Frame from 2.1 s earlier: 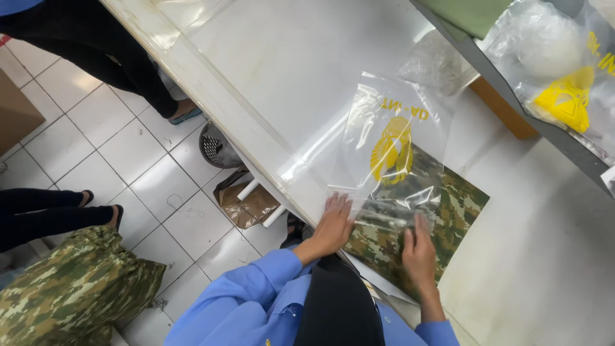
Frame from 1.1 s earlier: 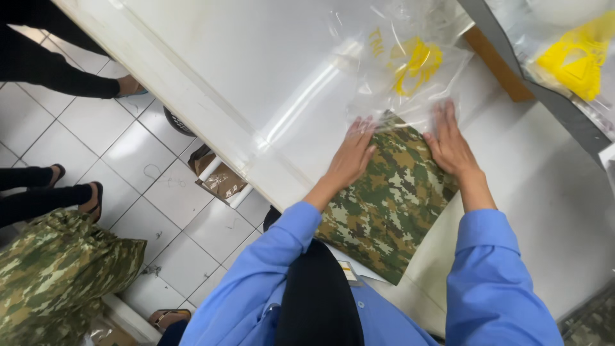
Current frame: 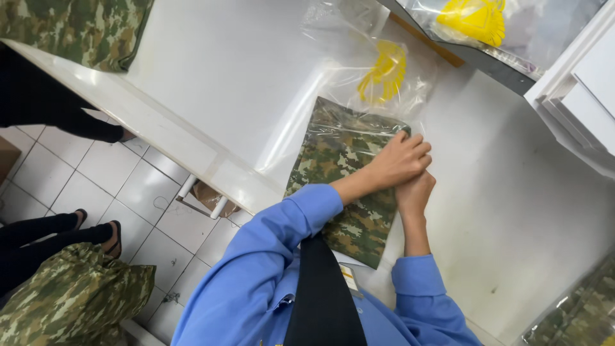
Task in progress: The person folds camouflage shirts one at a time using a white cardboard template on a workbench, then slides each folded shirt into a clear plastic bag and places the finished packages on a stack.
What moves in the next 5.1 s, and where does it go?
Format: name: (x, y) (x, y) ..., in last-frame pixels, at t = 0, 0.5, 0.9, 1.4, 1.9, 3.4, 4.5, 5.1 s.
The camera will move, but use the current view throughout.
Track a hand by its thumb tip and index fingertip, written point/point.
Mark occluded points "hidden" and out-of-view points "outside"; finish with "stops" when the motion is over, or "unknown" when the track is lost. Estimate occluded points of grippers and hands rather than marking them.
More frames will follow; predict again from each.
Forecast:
camouflage shirt: (346, 178) (346, 178) (346, 178) (346, 178) (346, 178) (303, 167) (321, 157) (392, 193)
clear plastic bag with yellow emblem: (377, 86) (355, 99) (334, 100) (324, 120) (312, 176) (290, 176) (317, 169) (394, 203)
left hand: (427, 163)/(422, 167) (369, 178)/(364, 178) (277, 163)/(274, 143) (259, 176)/(262, 173) (240, 240)/(231, 242) (296, 145)/(333, 168) (290, 233)/(297, 222) (270, 191)/(278, 183)
right hand: (408, 166)/(404, 171) (385, 187)/(403, 183) (379, 180)/(379, 177) (365, 209)/(366, 205) (342, 278)/(341, 277) (278, 261)/(276, 263) (319, 265)/(294, 250) (388, 263)/(384, 253)

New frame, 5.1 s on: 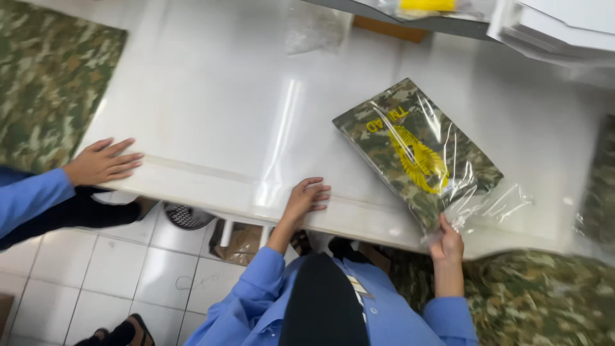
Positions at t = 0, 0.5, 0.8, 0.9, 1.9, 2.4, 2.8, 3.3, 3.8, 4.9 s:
camouflage shirt: (418, 154) outside outside stops
clear plastic bag with yellow emblem: (425, 161) outside outside stops
camouflage shirt: (538, 298) (538, 298) (538, 298) (538, 298) (568, 331) (574, 332) (573, 312) (333, 195) (339, 165) (357, 161)
left hand: (323, 191)/(322, 185) (365, 200)/(368, 201) (378, 198)/(378, 197) (381, 200)/(380, 199) (355, 262)/(358, 260) (389, 280)/(390, 277) (555, 345)/(559, 319) (270, 186)/(266, 189) (223, 138)/(236, 143) (265, 85)/(266, 83)
right hand: (443, 213)/(435, 209) outside outside (611, 206)/outside (522, 290)/(537, 299) (563, 324)/(583, 331) unknown

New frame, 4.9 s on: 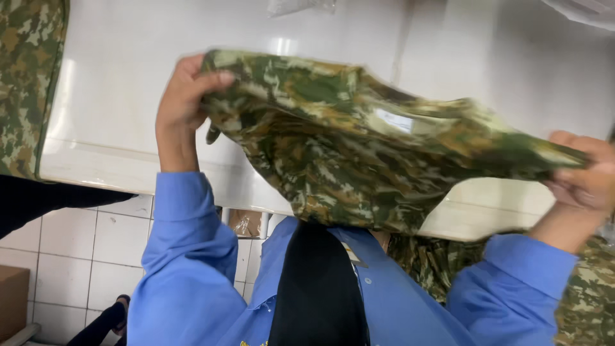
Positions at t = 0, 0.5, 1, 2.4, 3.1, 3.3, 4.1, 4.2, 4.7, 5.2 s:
camouflage shirt: (360, 149) (417, 137) (470, 125) (433, 143) (460, 135) (476, 130) (434, 148) (436, 138) (428, 144) (416, 148)

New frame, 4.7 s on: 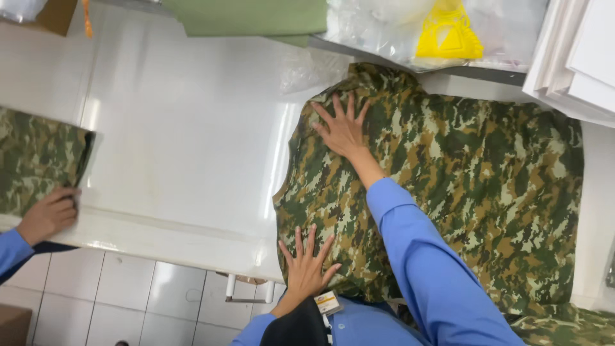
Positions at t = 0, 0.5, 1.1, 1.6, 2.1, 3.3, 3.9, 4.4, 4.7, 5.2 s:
camouflage shirt: (432, 197) (418, 204) (418, 204) (418, 204) (418, 204) (418, 204) (418, 204) (421, 227) (459, 227) (444, 202)
white cardboard template: hidden outside outside outside (428, 173) (354, 179) (348, 181) (352, 196) (356, 178) (325, 177)
left hand: (343, 270)/(334, 239) (298, 217)/(279, 195) (315, 241)/(292, 222) (337, 246)/(317, 223) (380, 227)/(372, 195) (289, 215)/(289, 213) (283, 217)/(282, 216) (302, 213)/(302, 215) (310, 229)/(293, 220) (255, 198)/(246, 213)
right hand: (312, 128)/(312, 106) (563, 82)/(590, 57) (524, 48)/(571, 48) (591, 31)/(593, 43) unknown

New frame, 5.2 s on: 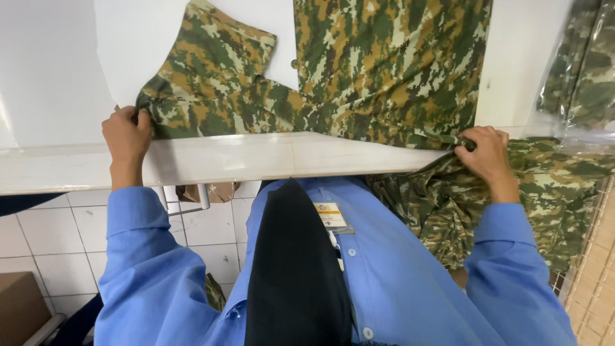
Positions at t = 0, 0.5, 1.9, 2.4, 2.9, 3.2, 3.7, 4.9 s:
camouflage shirt: (336, 62) (337, 63) (332, 51) (316, 42) (318, 104) (268, 117) (239, 128) (250, 119)
left hand: (143, 115)/(134, 133) (139, 126)/(135, 144) (202, 68)/(191, 66) outside (205, 133)/(203, 130) (169, 123)/(168, 121) (144, 71)/(142, 58) (176, 123)/(181, 128)
right hand: (460, 153)/(461, 142) (496, 83)/(500, 77) (449, 106)/(464, 89) unknown

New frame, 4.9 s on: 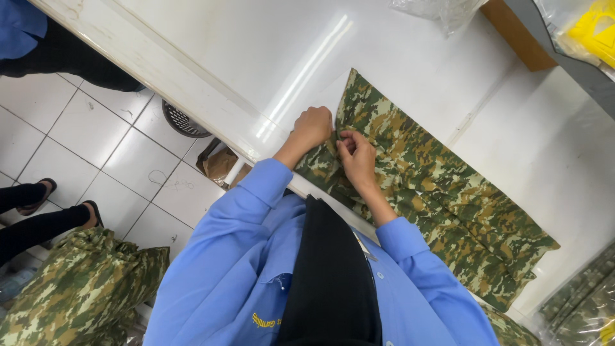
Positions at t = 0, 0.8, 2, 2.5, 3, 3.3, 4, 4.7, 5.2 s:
camouflage shirt: (428, 192) (434, 194) (399, 166) (379, 166) (381, 164) (401, 169) (426, 167) (424, 178) (438, 187)
left hand: (330, 134)/(329, 139) (341, 130)/(335, 132) (328, 121)/(325, 110) (327, 121)/(320, 106) (328, 117)/(318, 109) (327, 116)/(325, 106) (404, 148)/(400, 115) (406, 175)/(411, 173) (407, 187)/(416, 179)
right hand: (340, 150)/(342, 142) (333, 146)/(335, 136) (357, 104)/(353, 99) (328, 109)/(329, 112) (334, 110)/(334, 112) (371, 117)/(360, 105) (455, 189)/(457, 180) (490, 238)/(485, 238) (510, 271)/(520, 267)

